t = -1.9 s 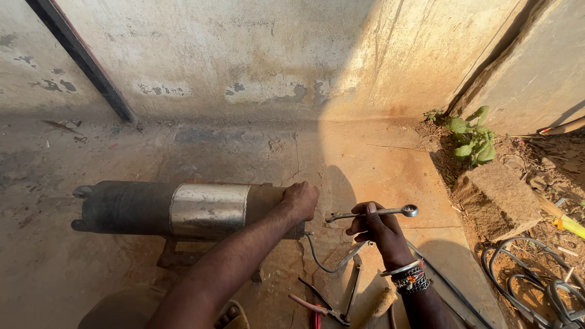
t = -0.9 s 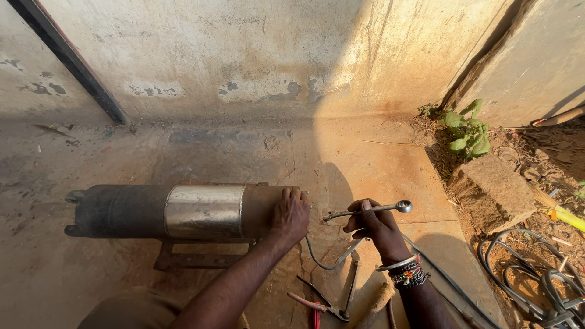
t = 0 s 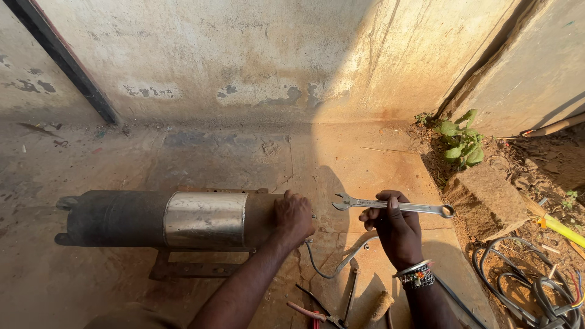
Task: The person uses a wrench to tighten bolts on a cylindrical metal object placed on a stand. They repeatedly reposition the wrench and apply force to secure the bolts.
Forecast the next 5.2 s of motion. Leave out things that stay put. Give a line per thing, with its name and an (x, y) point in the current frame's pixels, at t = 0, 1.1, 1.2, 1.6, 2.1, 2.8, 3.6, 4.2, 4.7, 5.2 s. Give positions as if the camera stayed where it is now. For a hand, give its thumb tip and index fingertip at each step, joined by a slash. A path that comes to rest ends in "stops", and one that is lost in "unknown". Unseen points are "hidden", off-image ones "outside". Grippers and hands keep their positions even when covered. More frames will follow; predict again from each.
steel combination wrench: (393, 206) (322, 203) (342, 198) (320, 211) (319, 214) (322, 213) (323, 215) (331, 212) (320, 216) (325, 216)
left hand: (306, 227)/(302, 214) (293, 223)/(289, 211) (292, 223)/(289, 209) (293, 223)/(290, 209) stops
right hand: (397, 200)/(380, 199) (316, 193)/(313, 204) (325, 188)/(323, 205) (302, 213)/(307, 223) (305, 212)/(307, 222) (310, 209)/(310, 219) (307, 215)/(307, 215) (313, 211)/(314, 213) (311, 208)/(310, 220) (312, 205)/(312, 217)

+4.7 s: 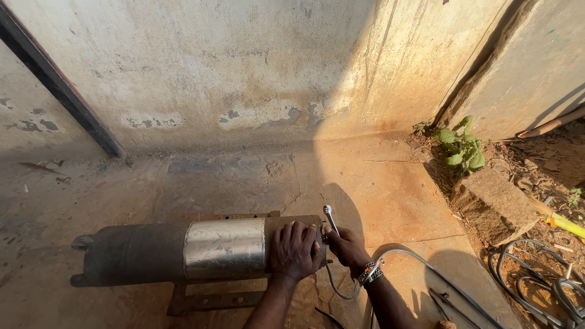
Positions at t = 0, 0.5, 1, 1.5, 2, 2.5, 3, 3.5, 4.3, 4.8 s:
steel combination wrench: (337, 235) (342, 233) (339, 239) (343, 237) (349, 248) (346, 250) (344, 251) (342, 249) (345, 248) (343, 253)
right hand: (327, 228)/(327, 239) (327, 224)/(328, 235) (326, 229)/(326, 237) (326, 235)/(328, 234) (330, 235)/(331, 235) (333, 236)/(330, 236) (332, 237)/(332, 235) (326, 240)/(325, 239) (331, 235)/(328, 235) (332, 233)/(331, 246)

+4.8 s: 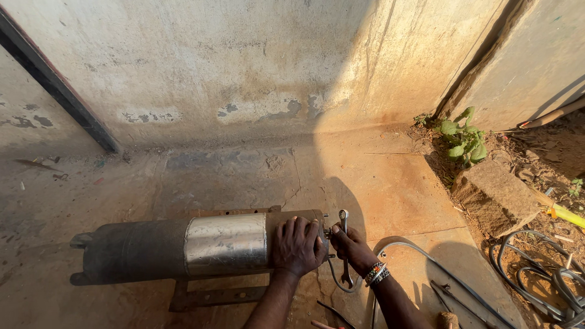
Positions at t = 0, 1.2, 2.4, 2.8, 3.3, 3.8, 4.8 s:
steel combination wrench: (346, 247) (341, 237) (347, 248) (347, 247) (339, 190) (329, 198) (332, 198)
left hand: (318, 240)/(312, 224) (318, 242)/(312, 227) (319, 240)/(312, 224) (321, 239)/(314, 223) (331, 238)/(314, 212) stops
right hand: (335, 227)/(334, 240) (327, 236)/(328, 231) (333, 222)/(333, 239) (335, 223)/(334, 236) (346, 151)/(339, 168) (324, 163)/(324, 175) (329, 168)/(329, 178)

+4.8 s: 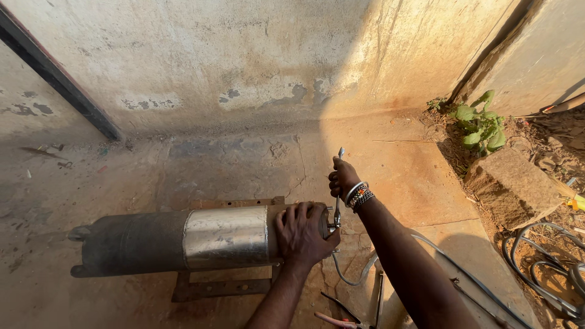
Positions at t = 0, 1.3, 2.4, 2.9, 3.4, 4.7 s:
steel combination wrench: (338, 189) (389, 246) (373, 193) (334, 190) (353, 285) (366, 249)
left hand: (336, 234)/(319, 207) (337, 222)/(337, 211) (337, 232)/(328, 224) (334, 231)/(326, 216) (337, 234)/(328, 219) (339, 234)/(328, 222)
right hand: (335, 157)/(336, 168) (374, 232)/(380, 251) (380, 165)/(372, 178) (330, 163)/(333, 174) (337, 290)/(354, 289) (365, 234)/(363, 248)

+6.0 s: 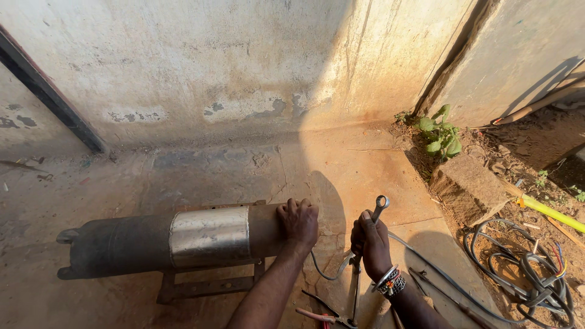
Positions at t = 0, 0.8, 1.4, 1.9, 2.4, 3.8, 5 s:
steel combination wrench: (368, 226) (384, 231) (384, 229) (379, 230) (331, 298) (324, 291) (312, 186)
left hand: (311, 216)/(315, 214) (313, 233)/(316, 216) (305, 238)/(314, 202) (318, 241)/(313, 194) (308, 265)/(301, 208) (330, 224)/(329, 200) (297, 204)/(289, 211)
right hand: (367, 216)/(368, 234) (379, 210)/(378, 229) (380, 210)/(380, 230) (371, 212)/(372, 233) (315, 279)/(311, 289) (323, 266)/(312, 278) (308, 181)/(311, 196)

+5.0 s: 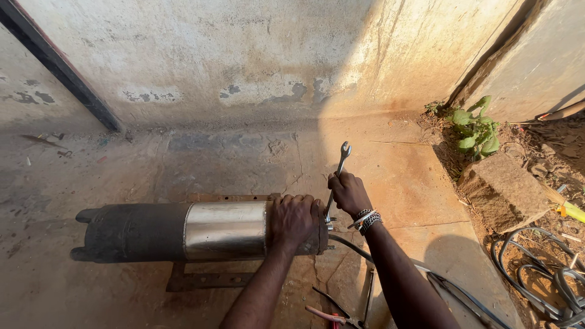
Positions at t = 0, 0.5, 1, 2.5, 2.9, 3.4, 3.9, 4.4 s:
steel combination wrench: (335, 181) (340, 184) (348, 199) (337, 182) (368, 234) (344, 189) (350, 220) (371, 218)
left hand: (318, 200)/(309, 206) (338, 233)/(326, 204) (337, 220)/(334, 208) (340, 247)/(320, 200) (328, 261)/(321, 198) (326, 257)/(321, 199) (327, 259)/(320, 200) (332, 236)/(325, 208)
right hand: (331, 176)/(334, 192) (335, 188)/(335, 194) (391, 133)/(342, 125) (349, 128)/(352, 151) (374, 218)/(366, 231) (346, 150)/(345, 168) (351, 204)/(349, 216) (364, 190)/(367, 180)

